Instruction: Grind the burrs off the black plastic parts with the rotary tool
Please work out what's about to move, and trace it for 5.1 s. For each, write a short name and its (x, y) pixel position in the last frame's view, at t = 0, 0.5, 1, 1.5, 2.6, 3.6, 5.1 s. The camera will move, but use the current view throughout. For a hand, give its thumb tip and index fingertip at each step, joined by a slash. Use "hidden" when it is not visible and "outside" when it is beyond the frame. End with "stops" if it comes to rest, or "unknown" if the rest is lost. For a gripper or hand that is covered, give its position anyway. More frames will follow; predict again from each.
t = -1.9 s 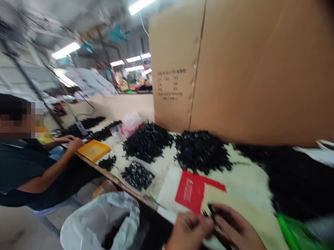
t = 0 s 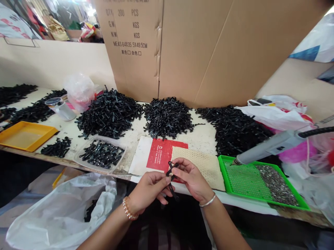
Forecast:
grey corded rotary tool: (268, 147) (268, 147) (268, 147) (268, 147) (270, 135) (262, 136) (283, 145)
black plastic part: (171, 181) (170, 178) (168, 174) (175, 176) (216, 168) (217, 169) (216, 171)
left hand: (175, 178)/(173, 186) (174, 177)/(174, 184) (169, 170)/(157, 160) (178, 179)/(175, 176) (226, 168)/(216, 168) (227, 169)/(217, 170) (227, 171)/(218, 171)
right hand: (173, 170)/(173, 164) (172, 168)/(173, 162) (173, 167)/(174, 167) (183, 176)/(182, 179) (239, 137)/(237, 135) (232, 139)/(231, 139) (248, 144)/(245, 144)

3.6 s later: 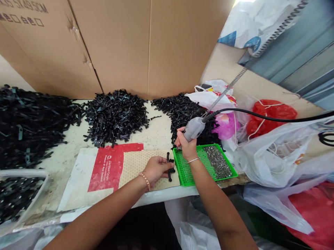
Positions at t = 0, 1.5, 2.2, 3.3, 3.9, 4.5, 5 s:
grey corded rotary tool: (192, 131) (203, 143) (203, 143) (211, 138) (198, 131) stops
right hand: (178, 132)/(179, 131) (187, 138)/(187, 137) (185, 139)/(185, 137) (188, 135)/(188, 132) (183, 130)/(183, 130) stops

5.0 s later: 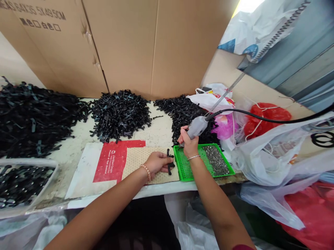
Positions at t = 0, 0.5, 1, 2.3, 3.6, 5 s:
grey corded rotary tool: (195, 128) (209, 144) (207, 145) (207, 145) (202, 128) (197, 128)
right hand: (182, 129)/(182, 128) (188, 143)/(188, 142) (187, 144)/(187, 143) (186, 145)/(186, 143) (187, 127)/(188, 127) (183, 129)/(183, 130)

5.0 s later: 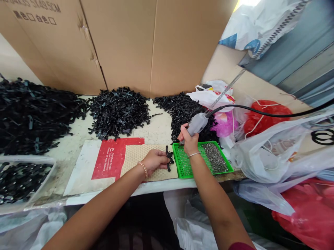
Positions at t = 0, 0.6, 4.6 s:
grey corded rotary tool: (196, 126) (204, 135) hidden
black plastic part: (169, 158) (168, 159) (57, 201)
left hand: (172, 162)/(172, 159) (174, 162)/(170, 159) (26, 231)/(52, 185)
right hand: (182, 127)/(182, 127) (184, 135)/(184, 134) (83, 199)/(62, 200)

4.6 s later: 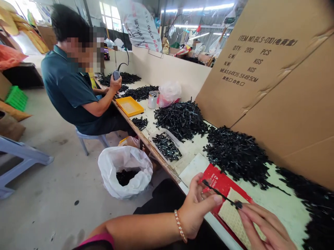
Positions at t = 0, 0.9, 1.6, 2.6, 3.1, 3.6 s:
black plastic part: (222, 195) (177, 149) hidden hidden hidden hidden
left hand: (222, 201)/(207, 175) (179, 144)/(180, 149) (172, 145)/(177, 149) (206, 172)/(202, 172) unknown
right hand: (237, 213)/(232, 200) (197, 195)/(197, 185) (188, 218)/(184, 207) unknown

